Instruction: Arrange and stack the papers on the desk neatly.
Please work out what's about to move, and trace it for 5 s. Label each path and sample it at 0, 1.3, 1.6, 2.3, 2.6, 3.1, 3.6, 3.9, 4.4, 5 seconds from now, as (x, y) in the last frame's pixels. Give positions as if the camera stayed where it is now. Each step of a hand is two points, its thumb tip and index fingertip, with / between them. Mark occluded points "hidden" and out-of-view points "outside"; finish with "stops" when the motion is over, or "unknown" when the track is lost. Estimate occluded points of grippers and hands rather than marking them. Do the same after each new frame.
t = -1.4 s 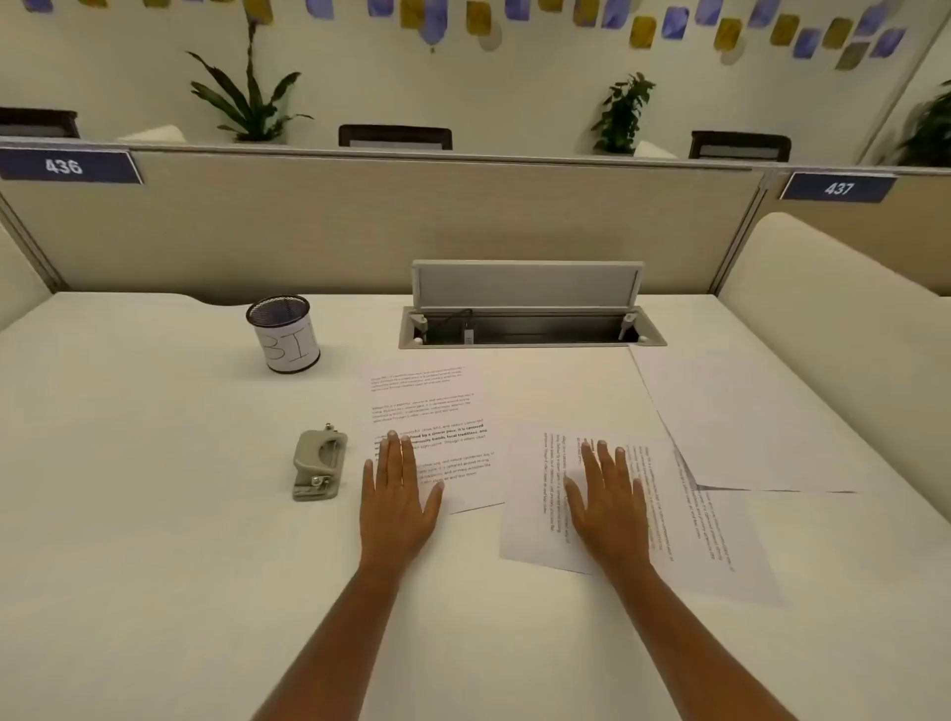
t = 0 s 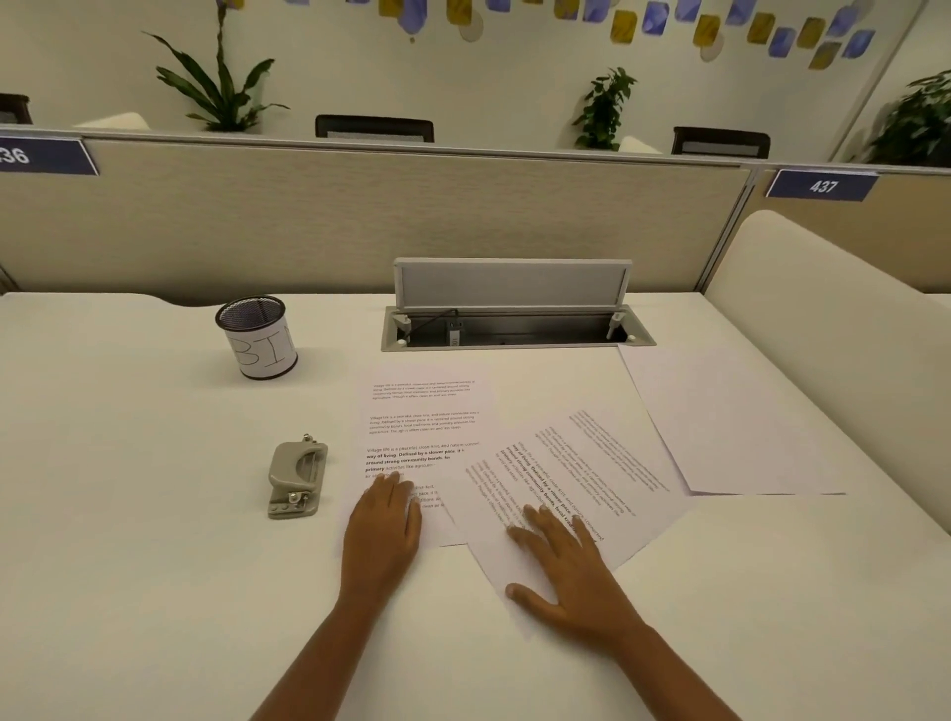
printed paper sheet: (421, 453) (474, 459) (487, 449) (561, 455) (590, 458) (617, 454) stops
printed paper sheet: (562, 498) (605, 516) (624, 561) stops
printed paper sheet: (724, 419) (724, 419) (724, 419) (724, 419) (724, 419) (717, 418) (578, 365) (574, 394) (560, 460) (563, 461)
left hand: (413, 505)/(409, 502) (427, 495)/(365, 481) (423, 487)/(408, 486) (463, 479)/(456, 465) (479, 503)/(444, 478) (517, 532)/(499, 479) (508, 523)/(488, 472) (507, 523)/(486, 472) (497, 517)/(484, 474) (472, 507)/(445, 474)
right hand: (507, 584)/(506, 521) (607, 559)/(620, 491) (606, 559)/(614, 490) (587, 541)/(594, 474) (646, 487)/(643, 464) (716, 502)/(706, 502) (663, 400)/(647, 391) (669, 450)/(666, 431) (670, 508)/(704, 488) (541, 512)/(547, 470)

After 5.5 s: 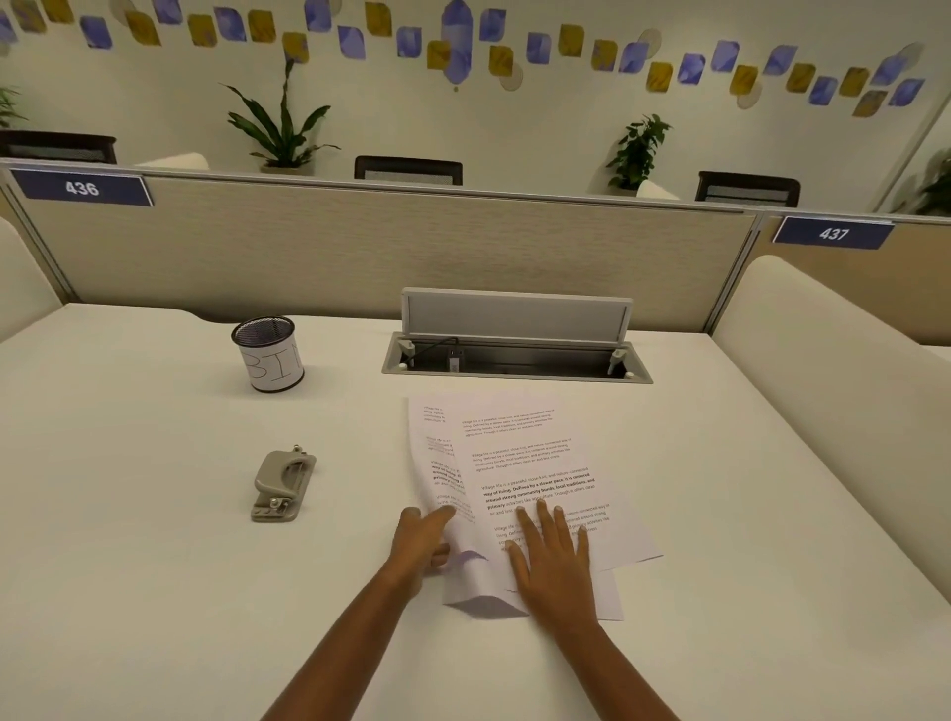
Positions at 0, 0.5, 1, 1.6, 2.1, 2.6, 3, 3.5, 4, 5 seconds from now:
printed paper sheet: (440, 473) (431, 474) (437, 463) (448, 441) (396, 388) (392, 398) (383, 405) (395, 456) (449, 533) hidden
printed paper sheet: (498, 604) (473, 598) (501, 616) (536, 640) hidden hidden hidden hidden hidden hidden
printed paper sheet: (535, 489) (532, 493) (528, 492) (536, 488) (523, 412) (518, 414) (505, 419) (482, 441) (501, 438) (488, 448)
left hand: (452, 508)/(437, 516) (450, 509)/(442, 501) (445, 538)/(440, 511) (455, 505)/(455, 491) (438, 421)/(433, 406) (433, 427)/(429, 410) (430, 429)/(426, 417) (432, 461)/(425, 446) (372, 430)/(373, 418) (377, 456)/(378, 441)
right hand: (506, 557)/(518, 512) (499, 551)/(508, 508) (564, 524)/(571, 505) (581, 515)/(577, 498) (581, 423)/(586, 413) (570, 429)/(582, 405) (571, 477)/(632, 459) (551, 505)/(550, 500) (599, 476)/(597, 460) (585, 505)/(582, 489)

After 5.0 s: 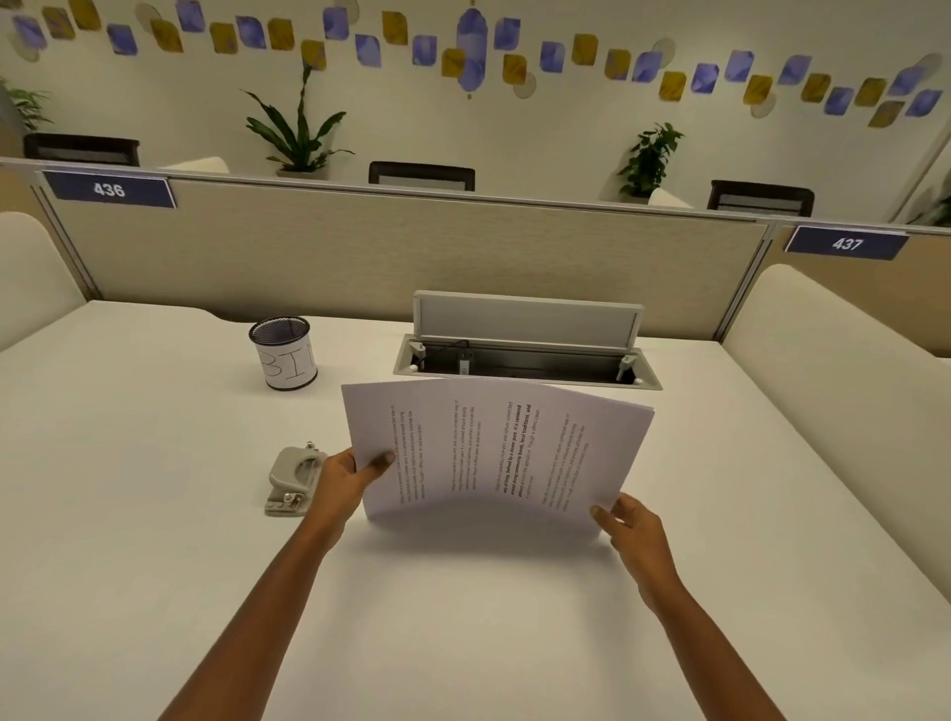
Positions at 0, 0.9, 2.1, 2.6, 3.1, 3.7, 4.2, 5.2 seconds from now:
printed paper sheet: (498, 449) (552, 416) (505, 414) (483, 410) (498, 408) (504, 440) (500, 446) (535, 437)
left hand: (389, 454)/(391, 440) (405, 449)/(396, 427) (415, 396)/(417, 372) (411, 407)/(421, 401) (407, 419)/(405, 402) (389, 430)/(395, 418) (393, 441)/(393, 421) (432, 465)/(432, 451)
right hand: (593, 508)/(591, 491) (587, 481)/(585, 465) (572, 429)/(572, 411) (558, 504)/(605, 491) (556, 506)/(556, 489) (600, 487)/(595, 472) (602, 485)/(601, 470) (572, 496)/(583, 466)

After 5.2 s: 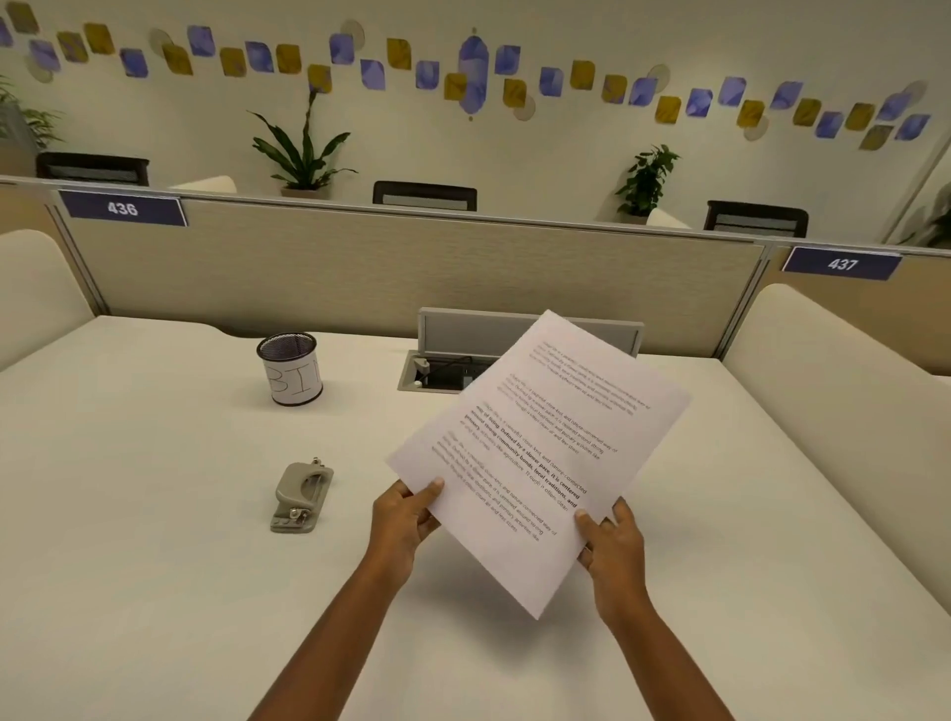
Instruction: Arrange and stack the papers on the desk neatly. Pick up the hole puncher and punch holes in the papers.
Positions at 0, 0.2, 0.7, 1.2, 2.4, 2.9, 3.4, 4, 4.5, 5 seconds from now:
printed paper sheet: (541, 453) (542, 460) (515, 434) (515, 434) (500, 500) (491, 509) (494, 526) (493, 537) (518, 504) (513, 505)
gray hole puncher: (302, 495) (302, 495) (302, 495) (302, 495) (312, 486) (383, 474) (387, 478) (409, 485) (398, 495) (399, 497)
left hand: (439, 481)/(439, 468) (406, 478)/(411, 464) (424, 452)/(432, 439) (421, 462)/(429, 446) (307, 475)/(309, 488) (376, 468)/(372, 473) (388, 468)/(378, 476) (408, 477)/(396, 485) (396, 486)/(386, 494) (397, 487)/(383, 496)
right hand: (578, 513)/(588, 483) (592, 515)/(599, 483) (577, 485)/(579, 463) (578, 493)/(571, 478) (572, 541)/(558, 523) (566, 532)/(553, 515) (574, 548)/(559, 532) (572, 550)/(558, 527) (603, 545)/(586, 519) (599, 545)/(581, 517)

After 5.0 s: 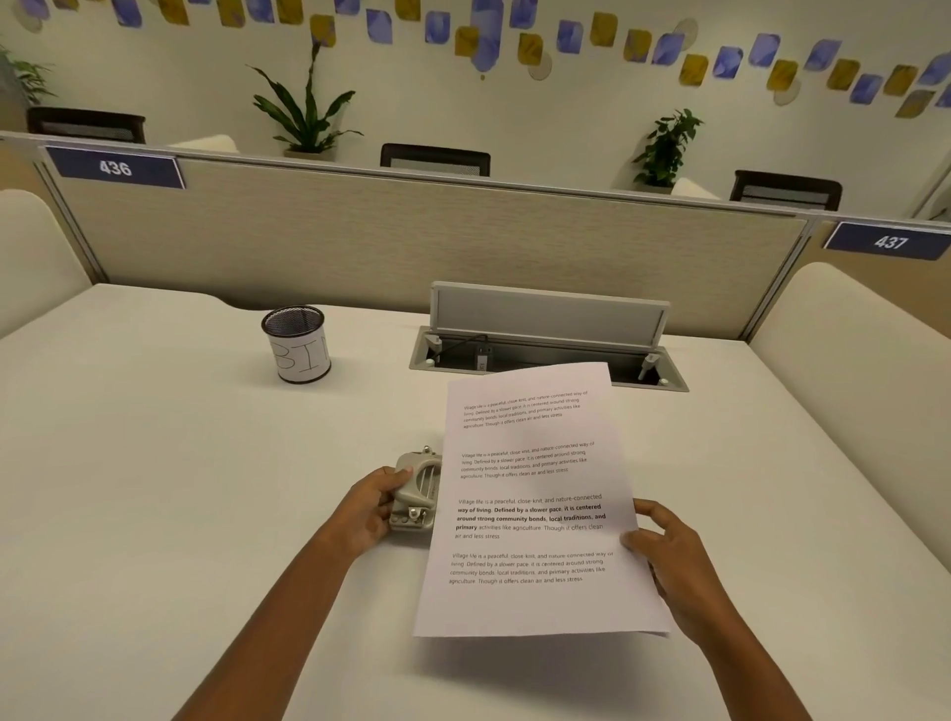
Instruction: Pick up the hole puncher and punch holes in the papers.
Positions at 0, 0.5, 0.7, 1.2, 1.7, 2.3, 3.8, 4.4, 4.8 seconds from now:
printed paper sheet: (535, 498) (517, 503) (518, 506) (512, 509) (527, 533) (536, 522) (531, 522) (586, 526) (603, 528)
gray hole puncher: (416, 489) (423, 490) (422, 488) (420, 481) (436, 484) (441, 488) (441, 494) (408, 466) (360, 473)
left hand: (411, 474)/(397, 484) (420, 473)/(404, 486) (419, 470)/(411, 478) (417, 467)/(413, 473) (435, 479)/(440, 484) (439, 481)/(445, 481) (438, 493)/(436, 485) (404, 453)/(406, 459) (362, 461)/(358, 464)
right hand: (627, 543)/(609, 513) (607, 548)/(590, 518) (607, 549)/(592, 517) (601, 556)/(587, 527) (579, 537)/(574, 512) (592, 533)/(591, 510) (584, 535)/(579, 509) (639, 543)/(635, 517) (656, 552)/(652, 527)

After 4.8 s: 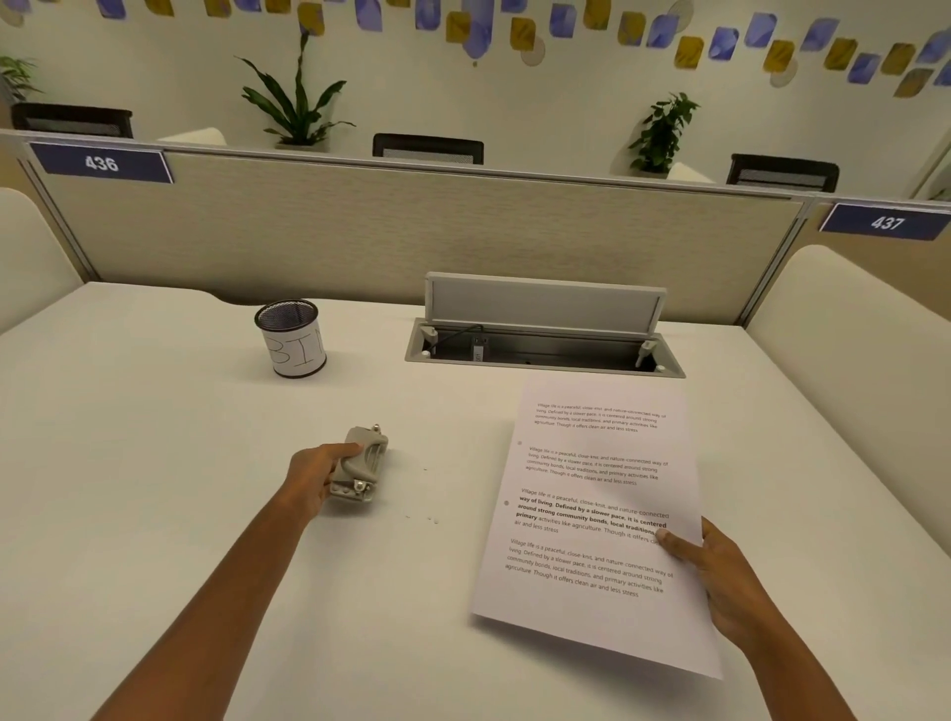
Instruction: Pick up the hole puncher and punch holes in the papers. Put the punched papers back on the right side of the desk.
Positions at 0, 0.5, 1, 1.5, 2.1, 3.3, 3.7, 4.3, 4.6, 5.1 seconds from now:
printed paper sheet: (600, 514) (592, 515) (587, 516) (593, 506) (612, 417) (673, 452) (680, 459) stops
left hand: (359, 454)/(355, 456) (352, 463)/(347, 473) (345, 463)/(321, 470) (496, 478)/(485, 471) (506, 444)/(511, 440) (606, 469)/(608, 477) (619, 467)/(605, 455) (616, 462)/(601, 451) (615, 461)/(596, 453) (545, 470)/(534, 451)
right hand: (653, 536)/(648, 512) (646, 534)/(643, 512) (643, 536)/(641, 514) (650, 530)/(648, 505) (671, 473)/(664, 449) (749, 474)/(751, 465) (760, 483)/(762, 473) (758, 481)/(758, 471) (767, 478)/(762, 467) (675, 486)/(664, 479)

